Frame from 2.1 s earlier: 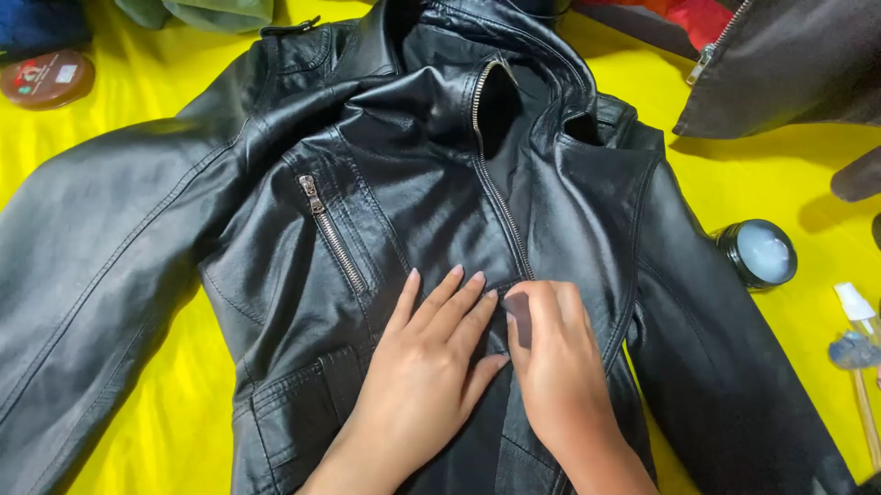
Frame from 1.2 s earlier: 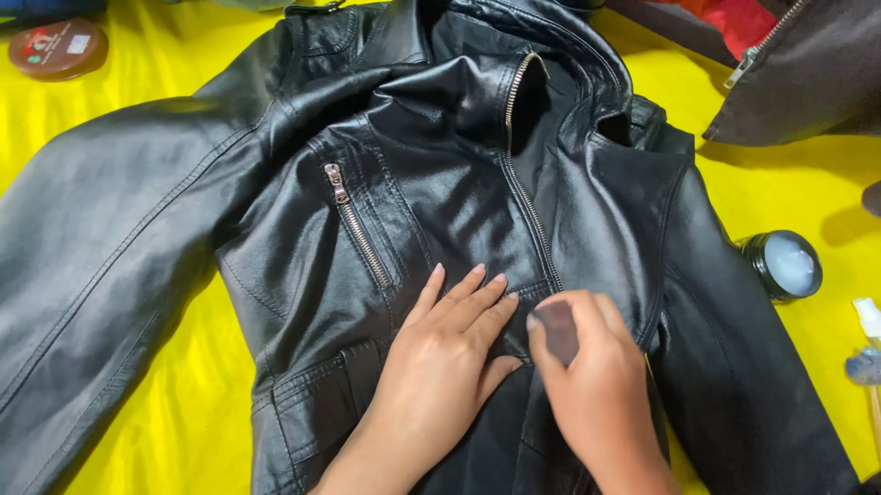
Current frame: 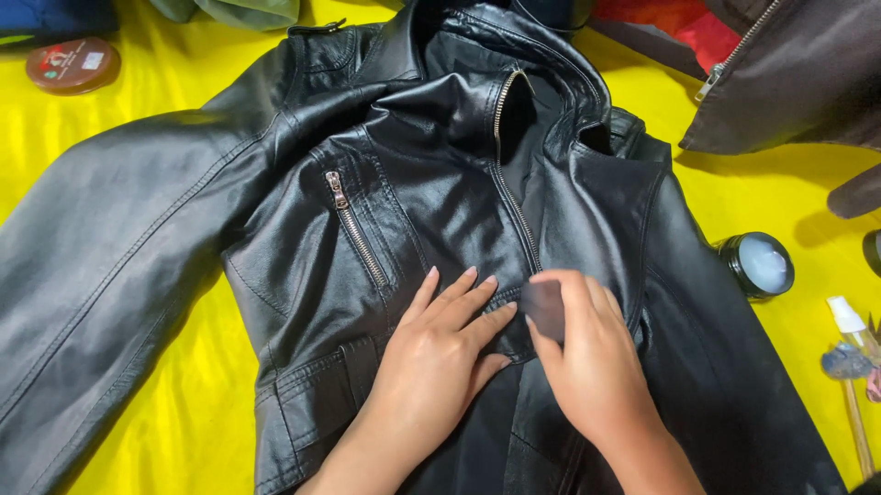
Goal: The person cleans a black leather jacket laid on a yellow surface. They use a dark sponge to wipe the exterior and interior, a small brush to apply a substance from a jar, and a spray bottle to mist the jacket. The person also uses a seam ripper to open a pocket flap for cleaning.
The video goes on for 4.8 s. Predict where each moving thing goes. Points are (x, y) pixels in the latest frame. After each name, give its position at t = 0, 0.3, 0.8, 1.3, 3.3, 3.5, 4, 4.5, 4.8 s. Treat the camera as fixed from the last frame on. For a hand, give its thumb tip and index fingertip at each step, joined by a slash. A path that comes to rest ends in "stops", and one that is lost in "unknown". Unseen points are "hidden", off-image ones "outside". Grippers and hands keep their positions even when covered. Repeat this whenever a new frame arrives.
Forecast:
dark flat sponge pad: (542, 308) (538, 332) (535, 306) (540, 315) (810, 342) stops
blue-headed dauber brush with wooden handle: (845, 363) (845, 363) (845, 363) (845, 363) (876, 327) (583, 351) (561, 371) (572, 355) (569, 359)
left hand: (506, 359)/(511, 307) (505, 358)/(509, 307) (505, 361)/(507, 306) (503, 364)/(508, 308) (509, 358)/(519, 310) (501, 365)/(510, 313) (475, 395)/(474, 331) stops
right hand: (537, 324)/(536, 285) (527, 338)/(528, 310) (528, 318)/(529, 288) (532, 325)/(534, 296) (815, 413)/(823, 407) (646, 424)/(639, 399) (627, 429)/(614, 407) (624, 421)/(615, 398) (625, 423)/(615, 399)

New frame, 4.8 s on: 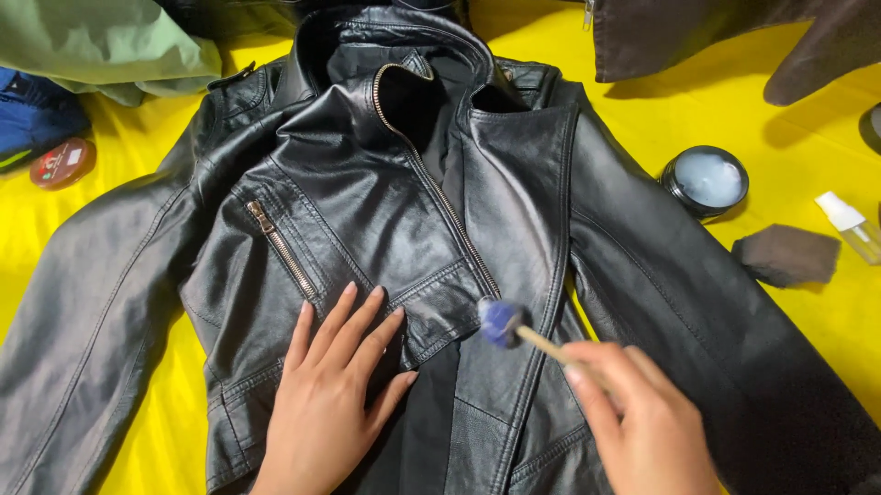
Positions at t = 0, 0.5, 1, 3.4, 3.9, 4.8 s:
blue-headed dauber brush with wooden handle: (501, 322) (505, 309) (464, 338) (774, 351) stops
pink thread snips: hidden hidden hidden hidden (438, 247) (399, 298)
left hand: (412, 372)/(400, 315) (412, 373)/(400, 316) (413, 372)/(399, 314) (433, 358)/(452, 299) (333, 230)/(355, 232) (324, 245)/(361, 248)
right hand: (577, 375)/(569, 353) (582, 363)/(572, 341) (538, 392)/(527, 370) (828, 291)/(840, 251) (428, 261)/(442, 246) (383, 302)/(399, 300)

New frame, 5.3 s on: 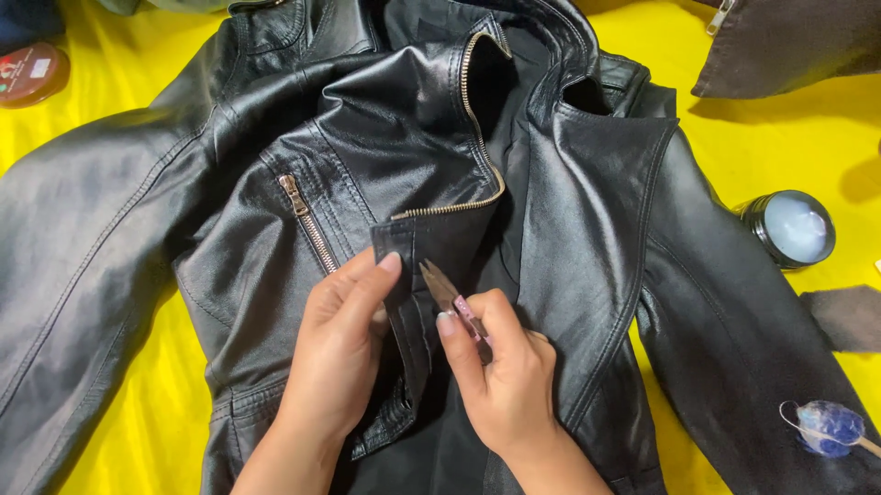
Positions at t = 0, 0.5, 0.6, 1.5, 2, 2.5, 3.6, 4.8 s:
black leather jacket: (440, 247) (442, 249) (442, 250) (448, 253) (455, 262) (448, 260) (452, 263) (460, 267)
pink thread snips: (463, 311) (461, 313) (463, 310) (543, 322) (558, 343) (467, 362) (501, 335) (463, 364)
left hand: (399, 259)/(432, 259) (397, 252)/(395, 294) (395, 253)/(387, 302) (477, 373)/(442, 286) (381, 286)/(381, 321) (355, 272)/(367, 294) (329, 283)/(340, 299) (395, 305)/(398, 288)
right hand: (448, 321)/(460, 332) (450, 321)/(460, 330) (450, 321)/(462, 329) (554, 346)/(510, 342) (559, 358)/(523, 340) (439, 368)/(465, 370) (494, 352)/(488, 333) (450, 366)/(458, 353)

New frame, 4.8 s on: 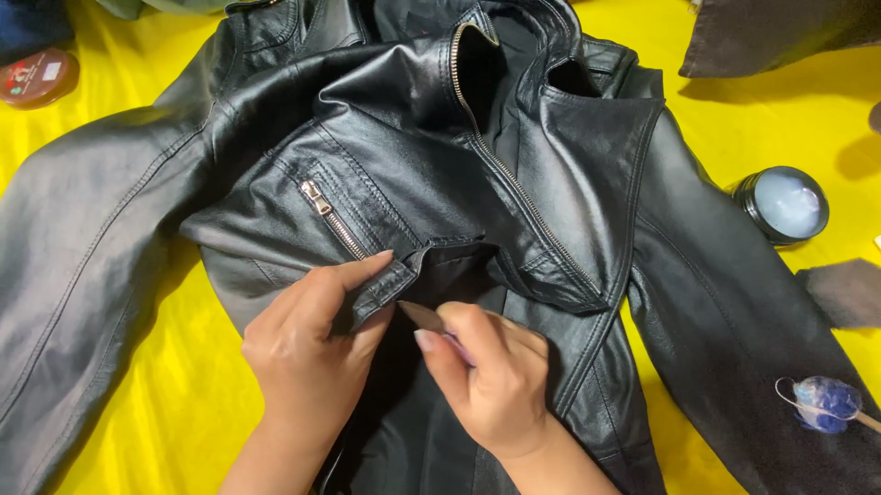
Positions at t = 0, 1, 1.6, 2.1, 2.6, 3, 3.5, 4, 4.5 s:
black leather jacket: (440, 241) (438, 235) (428, 236) (414, 256) (418, 237) (422, 209) (418, 209) (421, 211) (424, 215)
pink thread snips: (446, 334) (503, 296) (477, 336) (393, 401) (488, 297) (458, 240) (478, 239) (436, 296) (424, 286)
left hand: (380, 280)/(382, 263) (93, 155)/(153, 111) (136, 360)/(189, 374) (71, 251)/(167, 177) (331, 199)/(356, 206) (362, 221)/(265, 149) (383, 225)/(396, 204) (415, 249)/(397, 189) (371, 233)/(387, 176)
right hand: (432, 334)/(442, 325) (512, 312)/(473, 284) (423, 320)/(437, 310) (340, 385)/(364, 385) (460, 292)/(470, 305) (416, 233)/(430, 234) (443, 220)/(448, 238) (404, 282)/(410, 235) (404, 285)/(407, 234)

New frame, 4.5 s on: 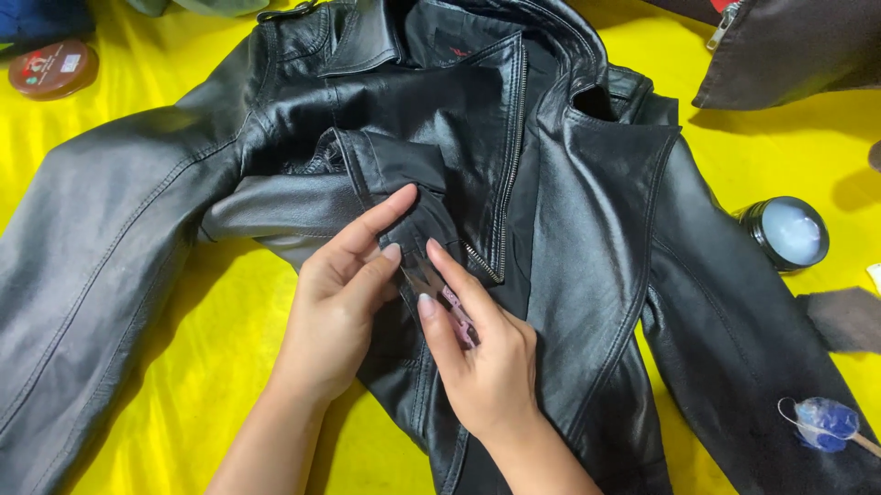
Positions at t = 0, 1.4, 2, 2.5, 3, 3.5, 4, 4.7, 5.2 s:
pink thread snips: (452, 305) (508, 269) (481, 305) (504, 300) (492, 233) (518, 251) (461, 322) (454, 321) (462, 316)
left hand: (400, 250)/(415, 192) (416, 242)/(392, 184) (383, 142)/(389, 118) (430, 350)/(377, 253) (410, 253)/(422, 218) (432, 263)/(426, 237) (404, 253)/(418, 240) (393, 252)/(414, 235) (384, 246)/(407, 235)
right hand: (431, 304)/(435, 252) (511, 280)/(485, 251) (445, 297)/(471, 314) (478, 287)/(479, 281) (461, 216)/(472, 209) (491, 238)/(485, 218) (441, 314)/(441, 258) (424, 314)/(446, 253) (433, 308)/(445, 255)

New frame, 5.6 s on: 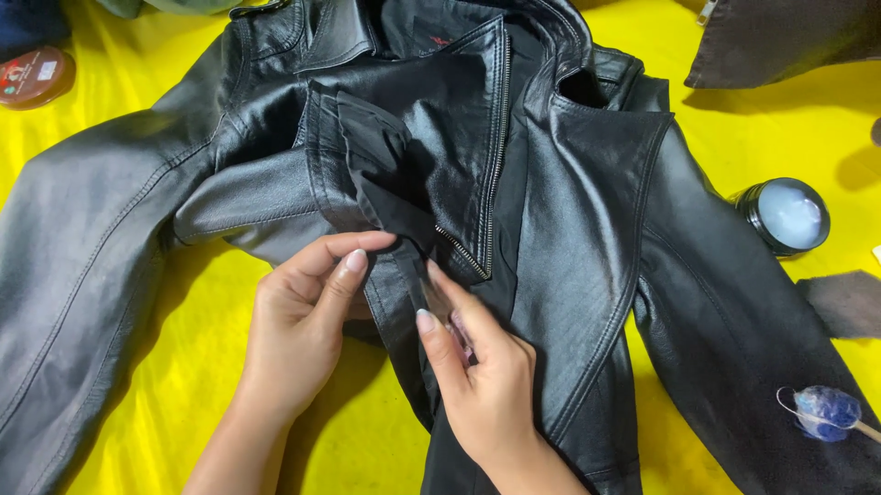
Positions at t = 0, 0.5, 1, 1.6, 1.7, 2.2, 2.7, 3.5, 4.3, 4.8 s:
black leather jacket: (443, 237) (439, 249) (441, 277) (446, 291) (444, 287) (470, 289) (471, 281) (426, 277) (434, 240) (437, 244)
pink thread snips: (454, 325) (462, 326) (505, 311) (515, 375) (509, 375) (779, 412) (552, 335) (489, 315) (491, 270) (514, 355)
left hand: (361, 257)/(389, 243) (344, 249)/(369, 231) (408, 373)/(353, 269) (308, 334)/(245, 211) (294, 326)/(228, 207) (197, 193)/(131, 54) (383, 292)/(300, 169) (370, 399)/(218, 289) (437, 301)/(442, 261) (452, 303)/(444, 262)
right hand: (427, 319)/(435, 268) (430, 319)/(444, 328) (505, 331)/(486, 348) (464, 389)/(509, 415) (461, 387)/(506, 414) (689, 399)/(769, 442) (474, 358)/(503, 340) (434, 314)/(437, 332) (477, 264)/(489, 273) (489, 327)/(468, 281)

